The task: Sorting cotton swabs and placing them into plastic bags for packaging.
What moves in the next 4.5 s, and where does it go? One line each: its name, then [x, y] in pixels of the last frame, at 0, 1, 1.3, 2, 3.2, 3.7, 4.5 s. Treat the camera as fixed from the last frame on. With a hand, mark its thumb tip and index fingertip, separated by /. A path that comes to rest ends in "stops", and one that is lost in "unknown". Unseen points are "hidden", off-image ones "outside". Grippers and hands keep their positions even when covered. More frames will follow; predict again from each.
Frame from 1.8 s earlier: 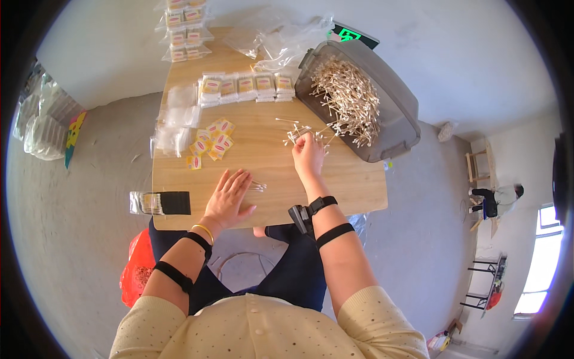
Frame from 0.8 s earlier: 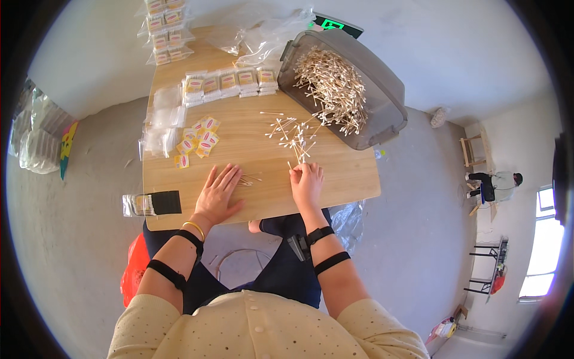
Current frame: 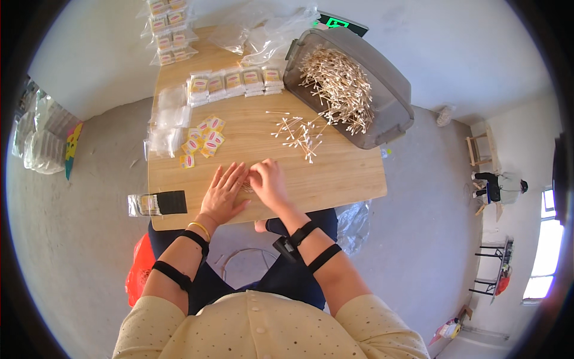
cotton swab: hidden [282, 117] [259, 167] hidden hidden hidden hidden
left hand: [249, 201]/[246, 170] [250, 201]/[244, 169] [250, 200]/[243, 168] [251, 201]/[243, 168] [131, 300]/[116, 284] [228, 203]/[226, 176] [250, 193]/[248, 165]
right hand: [254, 175]/[256, 170] [282, 115]/[278, 119] [260, 164]/[261, 161] [255, 157]/[256, 155] [385, 261]/[384, 261] [281, 187]/[279, 180] [276, 179]/[273, 165]

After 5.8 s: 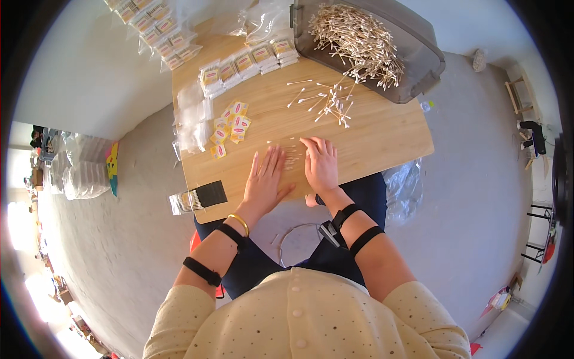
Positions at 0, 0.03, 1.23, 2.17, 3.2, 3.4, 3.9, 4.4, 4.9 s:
row of cotton swabs: [288, 156] [288, 156] [287, 144] [285, 146] [285, 150] [285, 151] [285, 154] stops
left hand: [293, 185]/[282, 152] [293, 188]/[283, 155] [298, 152]/[277, 121] [290, 158]/[282, 131] unknown

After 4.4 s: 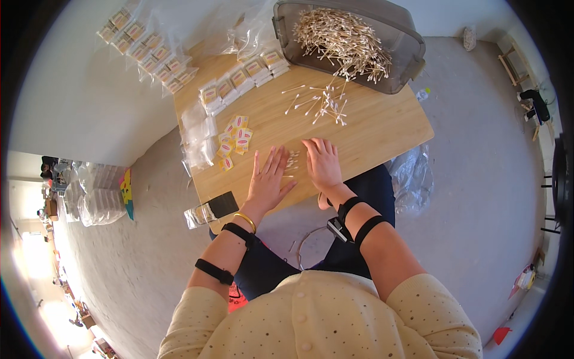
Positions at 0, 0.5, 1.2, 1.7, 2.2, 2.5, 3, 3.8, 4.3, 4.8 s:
row of cotton swabs: [290, 162] [290, 161] [276, 165] stops
left hand: [295, 181]/[285, 151] [296, 180]/[284, 150] [288, 173]/[267, 143] [287, 176]/[260, 153] [279, 178]/[258, 154] [271, 181]/[259, 157] stops
right hand: [308, 154]/[305, 140] [308, 154]/[304, 140] [281, 157]/[277, 139] [288, 178]/[291, 147] [285, 178]/[285, 148] [296, 187]/[285, 169] [293, 182]/[284, 169] [288, 170]/[284, 163] [288, 164]/[283, 159] [289, 160]/[282, 155]

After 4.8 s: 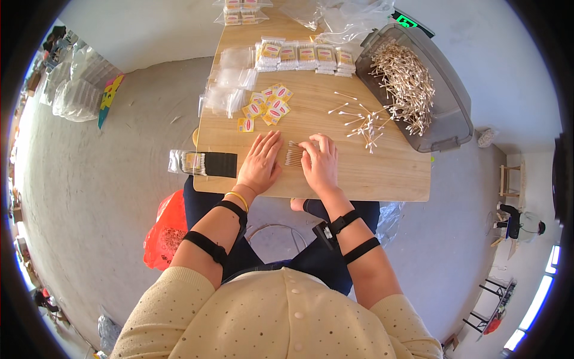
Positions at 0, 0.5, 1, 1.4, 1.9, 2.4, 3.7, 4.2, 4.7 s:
right hand: [305, 154]/[303, 147] [301, 148]/[302, 145] [303, 140]/[304, 138] [308, 153]/[308, 142] [302, 139]/[303, 138] [298, 173]/[317, 144] [285, 168]/[307, 140] unknown

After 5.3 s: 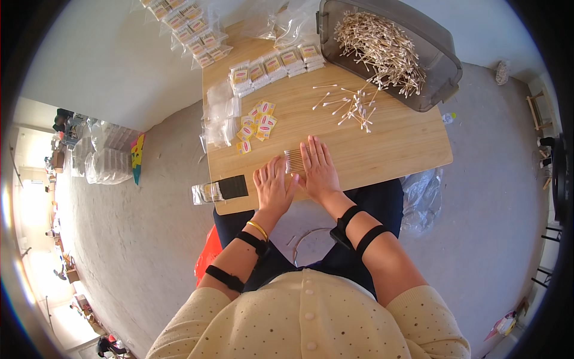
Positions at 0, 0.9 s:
row of cotton swabs: [296, 161] [242, 186]
left hand: [296, 177]/[285, 157] [200, 195]/[188, 193]
right hand: [295, 175]/[305, 142] [248, 196]/[247, 169]

